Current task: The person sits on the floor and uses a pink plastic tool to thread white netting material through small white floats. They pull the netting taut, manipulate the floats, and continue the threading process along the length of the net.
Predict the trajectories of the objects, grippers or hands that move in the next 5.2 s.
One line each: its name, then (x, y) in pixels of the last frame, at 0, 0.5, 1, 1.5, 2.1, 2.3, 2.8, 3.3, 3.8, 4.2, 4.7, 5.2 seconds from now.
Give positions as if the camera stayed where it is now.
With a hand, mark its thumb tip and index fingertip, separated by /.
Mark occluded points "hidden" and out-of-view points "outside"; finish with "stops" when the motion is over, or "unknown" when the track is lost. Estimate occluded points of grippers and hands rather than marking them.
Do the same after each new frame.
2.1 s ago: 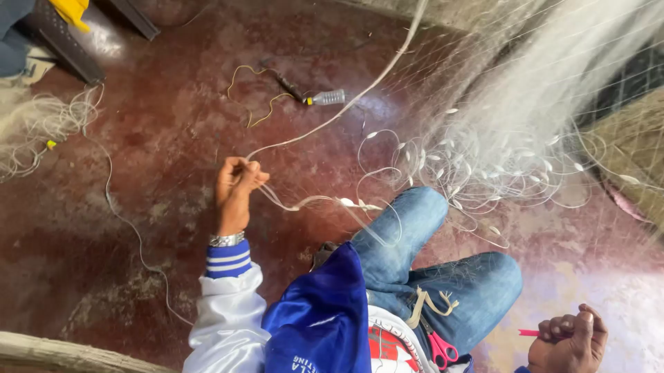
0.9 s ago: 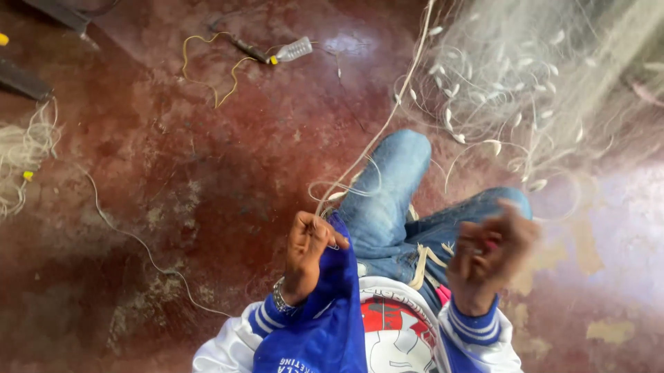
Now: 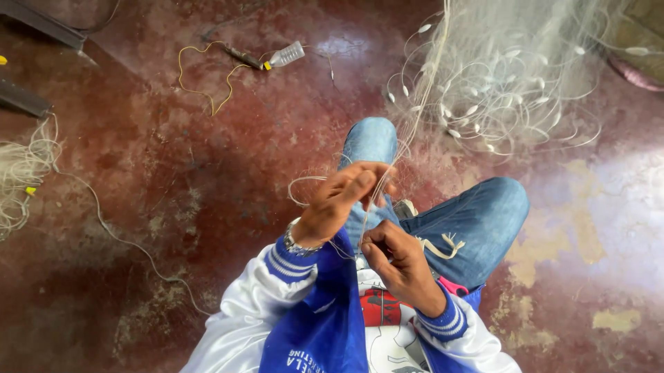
pink-handled scissors: (450, 286) hidden hidden hidden hidden hidden (438, 252) (395, 242) (392, 241) (389, 238) (387, 237) (393, 237)
white fishing net with floats: (498, 67) (476, 61) (475, 66) (476, 103) (448, 82) (436, 76) (418, 85) (423, 88) (429, 86) (427, 85) (425, 87) (417, 87)
white line with floats: (376, 197) (308, 150) (339, 175) (312, 158) (298, 158) (296, 161) (298, 183) (311, 188) (315, 187) (314, 187) (316, 190) (306, 195)
left hand: (369, 175)/(393, 171) (308, 155)/(320, 150) (340, 173)/(353, 162) (311, 160)/(318, 179) (298, 167)/(314, 173) (297, 167)/(314, 177) (301, 184)/(317, 202) (316, 193)/(328, 216) (317, 192)/(331, 210) (316, 193)/(330, 211) (319, 196)/(332, 214) (314, 205)/(321, 211)
right hand: (366, 244)/(366, 253) (400, 234)/(405, 240) (394, 239)/(403, 244) (404, 234)/(410, 235) (430, 280)/(433, 273) (449, 278)/(444, 273) (420, 248)/(414, 243) (382, 235)/(378, 227) (381, 228)/(378, 222) (380, 223)/(377, 219) (378, 219)/(375, 217) (379, 224)/(376, 218)

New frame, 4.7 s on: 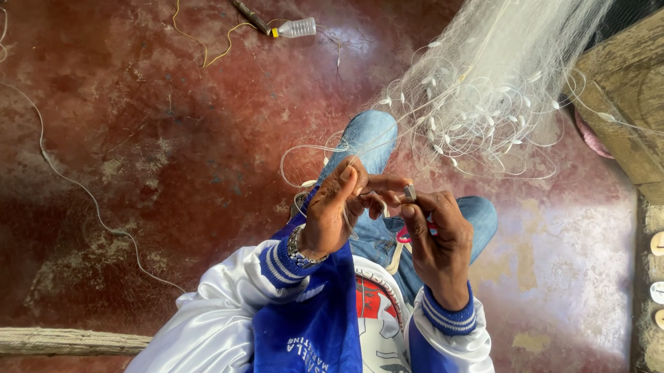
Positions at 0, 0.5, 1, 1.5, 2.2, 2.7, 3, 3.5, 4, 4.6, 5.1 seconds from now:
pink plastic netting needle: hidden hidden hidden hidden hidden hidden hidden (495, 235) (498, 218) (473, 209) (502, 212)
pink-handled scissors: (416, 222) (427, 223) (420, 222) (421, 221) (419, 268) (418, 285) (418, 292) stops
white fishing net with floats: (493, 83) (491, 80) (493, 79) (494, 81) (484, 76) (473, 121) (478, 105) (511, 94) (527, 78) (571, 51) (558, 69)
white line with floats: (348, 161) (340, 163) (344, 170) (346, 170) (242, 75) (346, 135) (362, 144) (376, 167) (382, 182) (397, 191) (375, 168)
left hand: (351, 168)/(357, 189) (348, 174)/(349, 183) (364, 186)/(360, 193) (366, 188)/(361, 196) (255, 87)/(255, 92) (360, 152)/(370, 144) (365, 154)/(371, 164) (403, 198)/(378, 192) (418, 220)/(399, 197) (432, 229)/(396, 212) (411, 198)/(379, 194)
right hand: (406, 203)/(401, 201) (407, 208)/(405, 201) (404, 208)/(401, 205) (404, 207)/(400, 202) (417, 268)/(418, 262) (410, 278)/(407, 274) (446, 269)/(450, 258) (529, 229)/(492, 209) (551, 220)/(513, 199) (501, 201)/(485, 185) (536, 203)/(522, 194)

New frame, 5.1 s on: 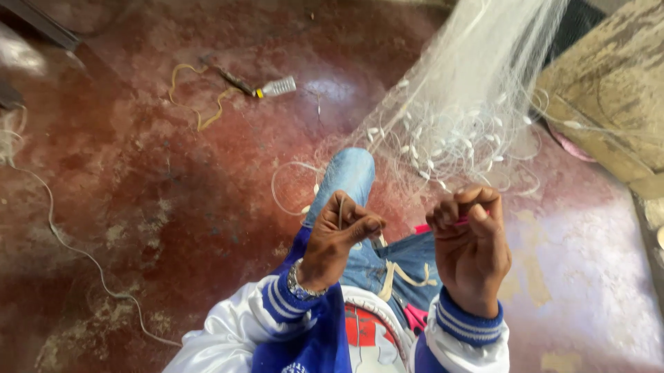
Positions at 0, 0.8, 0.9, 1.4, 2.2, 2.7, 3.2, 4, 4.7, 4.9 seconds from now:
pink plastic netting needle: (451, 223) (417, 229) (414, 230) (441, 225) (549, 257) (559, 253) (401, 237) (414, 225) (402, 218) (377, 216)
white fishing net with floats: (472, 98) (454, 103) (449, 104) (448, 109) (442, 116) (442, 115) (440, 112) (440, 109) stops
white line with floats: (342, 199) (329, 201) (327, 200) (328, 196) (328, 197) (326, 197) (327, 206) stops
left hand: (377, 222)/(349, 221) (365, 215)/(337, 225) (363, 212)/(337, 221) (358, 206)/(338, 212) (357, 211)/(336, 213) (359, 214)/(334, 218) (362, 225)/(334, 228) (355, 217)/(333, 226) (355, 217)/(330, 226) (361, 220)/(332, 230)
right hand: (476, 211)/(465, 204) (430, 219)/(417, 212) (427, 218)/(415, 212) (454, 224)/(448, 213) (596, 278)/(589, 254) (554, 251)/(553, 230) (376, 227)/(375, 223) (389, 217)/(389, 212) (399, 220)/(399, 207) (375, 216)/(375, 206)

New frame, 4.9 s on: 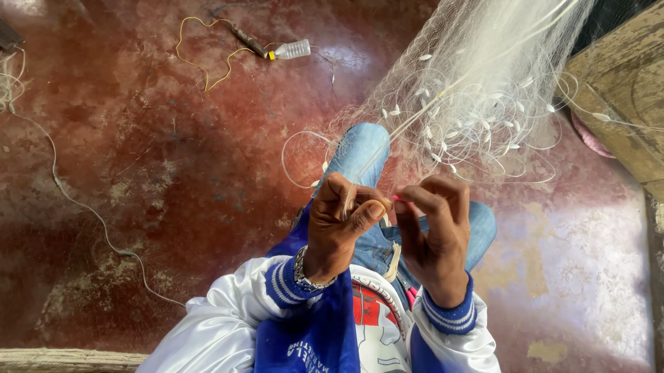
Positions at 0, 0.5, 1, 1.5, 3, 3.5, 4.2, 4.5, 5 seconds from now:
pink plastic netting needle: (403, 200) (382, 212) (399, 262) (462, 271) (419, 270) (401, 211) (479, 275) (422, 254) (501, 278)
white line with floats: (349, 189) (367, 198) (352, 195) (354, 197) (353, 193) (348, 185) (331, 179) (320, 175) (324, 177)
left hand: (385, 203)/(352, 210) (387, 218)/(355, 217) (382, 207)/(354, 208) (386, 211)/(356, 212) (385, 207)/(360, 210) (376, 198)/(358, 208) (353, 184)/(336, 197) (341, 183)/(332, 192) (343, 184)/(334, 191)
right hand: (400, 200)/(402, 189) (383, 216)/(387, 193) (410, 260)/(395, 255) (454, 271)/(439, 240) (425, 280)/(401, 237) (407, 209)/(403, 201) (468, 265)/(471, 247) (416, 250)/(414, 228) (488, 284)/(474, 257)

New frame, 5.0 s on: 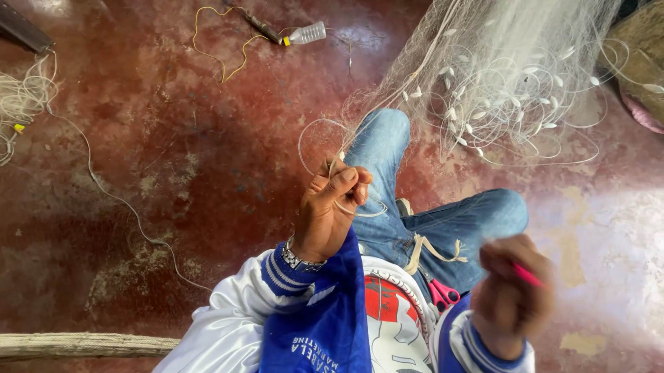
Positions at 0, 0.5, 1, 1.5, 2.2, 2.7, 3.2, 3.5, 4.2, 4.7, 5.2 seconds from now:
pink plastic netting needle: (525, 275) (401, 241) (383, 207) (377, 195) (398, 306) (395, 201) (520, 268) (598, 322) (373, 269) (373, 200) (364, 291)
white fishing net with floats: (503, 73) (502, 77) (501, 74) (502, 72) (521, 72) (507, 66) (500, 69) (503, 70) (514, 72) (503, 72) (504, 74)
white line with floats: (332, 168) (333, 167) (326, 167) (354, 178) (342, 171) (341, 178) (349, 184) (351, 180) (339, 168) (343, 175) (351, 190)
left hand: (352, 175)/(344, 182) (349, 176)/(343, 181) (340, 175)/(331, 180) (371, 200)/(349, 205) (360, 183)/(350, 192) (354, 189)/(351, 200) (380, 206)/(354, 200) (381, 207)/(347, 202) (355, 181)/(334, 184) (348, 182)/(344, 194) (367, 205)/(349, 197)
right hand: (509, 281)/(495, 251) (397, 231)/(383, 221) (393, 212)/(390, 208) (388, 208)/(387, 198) (377, 315)/(371, 332) (397, 199)/(407, 191) (539, 288)/(517, 270) (637, 354)/(596, 330) (376, 277)/(354, 271) (382, 202)/(378, 193) (342, 284)/(347, 303)

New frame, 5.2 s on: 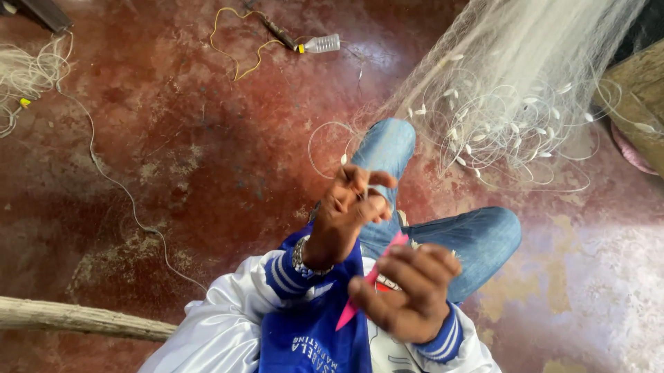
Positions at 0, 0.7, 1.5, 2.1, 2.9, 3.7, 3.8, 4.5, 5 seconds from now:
pink plastic netting needle: (371, 280) (374, 360) (399, 165) (363, 195) (380, 205) (352, 286) (337, 311) (339, 300) (364, 346)
white fishing net with floats: (519, 88) (510, 88) (489, 83) (500, 88) stops
white line with floats: (365, 184) (333, 167) (331, 168) (343, 174) (329, 171) (333, 172) (333, 173) (329, 174) (340, 179)
left hand: (379, 201)/(362, 191) (356, 185)/(329, 176) (351, 184)/(328, 182) (356, 187)/(333, 186) (357, 187)/(324, 182) (361, 189)/(334, 185) (360, 194)/(330, 185) (359, 194)/(326, 184) (369, 197)/(335, 189)
right hand: (350, 273)/(356, 289) (382, 362)/(361, 346) (410, 169)/(406, 158) (361, 190)/(345, 198) (381, 215)/(374, 210) (330, 281)/(328, 285) (324, 301)/(320, 302) (338, 301)/(325, 285) (358, 341)/(337, 331)

